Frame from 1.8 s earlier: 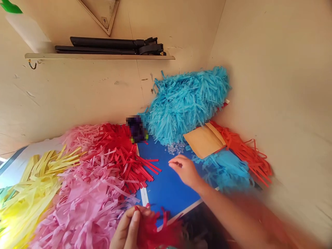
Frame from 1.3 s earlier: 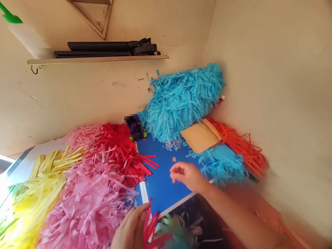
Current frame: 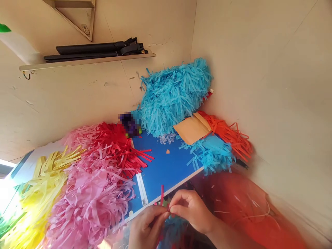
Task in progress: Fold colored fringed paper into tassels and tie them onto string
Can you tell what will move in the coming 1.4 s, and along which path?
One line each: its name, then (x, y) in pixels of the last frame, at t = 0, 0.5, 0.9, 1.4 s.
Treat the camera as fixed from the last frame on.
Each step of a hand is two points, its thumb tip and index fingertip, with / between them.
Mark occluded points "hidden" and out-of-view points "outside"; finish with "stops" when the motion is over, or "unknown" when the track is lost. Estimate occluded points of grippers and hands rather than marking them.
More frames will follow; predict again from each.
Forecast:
red paper tassel: (163, 211) (160, 224) (154, 222) (161, 217)
left hand: (167, 213)/(169, 216) (174, 221)/(172, 218) (169, 217)/(167, 218) (166, 211)/(168, 212)
right hand: (168, 210)/(170, 210) (170, 217)/(176, 218) (174, 215)/(180, 215) (173, 213)/(174, 208)

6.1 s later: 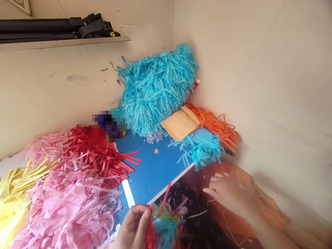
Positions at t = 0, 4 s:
red paper tassel: (151, 228) (171, 243)
white string: (201, 212) (211, 208)
left hand: (150, 209)/(149, 215) (170, 210)/(170, 209)
right hand: (202, 191)/(210, 201) (217, 192)/(212, 199)

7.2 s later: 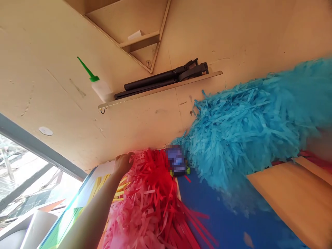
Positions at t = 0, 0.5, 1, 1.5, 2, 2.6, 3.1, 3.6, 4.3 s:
pink paper tassel: (130, 162) (95, 154) hidden hidden hidden hidden hidden hidden hidden
left hand: (135, 158)/(134, 156) (102, 147)/(100, 150) unknown

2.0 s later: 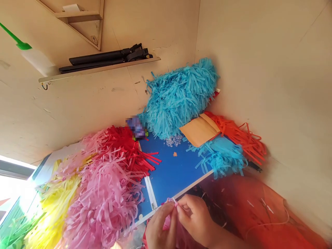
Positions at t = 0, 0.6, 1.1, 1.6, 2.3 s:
pink paper tassel: (177, 230) (181, 237) (180, 229) (182, 233) (186, 246)
white string: (172, 201) (176, 205) (179, 201) hidden hidden
left hand: (173, 208)/(174, 204) (172, 210)/(173, 206) (169, 206)/(169, 209) (176, 210)/(175, 209) (180, 222)/(179, 220)
right hand: (178, 204)/(178, 211) (179, 208)/(178, 213) (180, 200)/(182, 209) (177, 206)/(180, 215) (182, 217)/(181, 215)

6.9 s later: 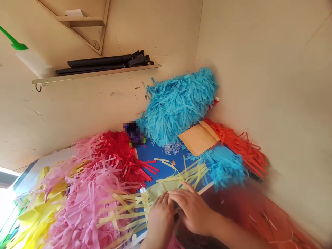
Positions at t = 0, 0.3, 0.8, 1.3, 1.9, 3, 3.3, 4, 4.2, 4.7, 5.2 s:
yellow fringed paper sheet: (162, 190) (164, 188) (161, 186) (162, 187) (163, 185) (159, 183) (161, 188) (161, 190) (161, 190) (163, 186) (161, 186)
left hand: (166, 204)/(173, 195) (156, 205)/(164, 200) (154, 194)/(156, 198) (151, 185)/(150, 193) (152, 186)/(155, 183) (152, 188)/(156, 191) (150, 198)/(156, 197) (152, 194)/(154, 201) (152, 195)/(153, 202) (153, 194)/(157, 189) (157, 193)/(160, 194)
right hand: (182, 204)/(171, 195) (180, 194)/(171, 189) (172, 185)/(172, 184) (173, 176)/(175, 180) (172, 175)/(172, 175) (164, 184)/(162, 184) (169, 182)/(169, 186) (170, 180)/(175, 180) (170, 181)/(174, 180) (168, 178)/(171, 174) (163, 184)/(168, 186)

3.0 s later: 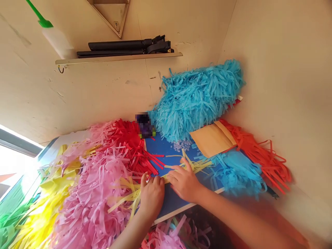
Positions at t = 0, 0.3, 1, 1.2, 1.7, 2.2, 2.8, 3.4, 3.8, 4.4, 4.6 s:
yellow fringed paper sheet: (166, 178) (167, 184) (167, 185) (167, 185) (169, 182) (167, 182) (170, 188) (171, 188) (171, 188) (173, 186) (172, 185)
left hand: (159, 182)/(162, 185) (156, 192)/(162, 192) (158, 188)/(159, 195) (158, 188)/(158, 196) (159, 188)/(163, 183) (163, 188)/(166, 190) (160, 194)/(166, 191) (159, 195)/(158, 197) (159, 191)/(157, 198) (159, 190)/(167, 188) (164, 189)/(169, 191)
right hand: (171, 180)/(169, 179) (176, 179)/(175, 183) (176, 176)/(182, 177) (176, 177)/(181, 177) (175, 174)/(178, 171) (170, 180)/(174, 183) (179, 182)/(178, 186) (183, 182)/(185, 182) (183, 180)/(186, 181) (183, 180)/(183, 182) (179, 181)/(182, 185)

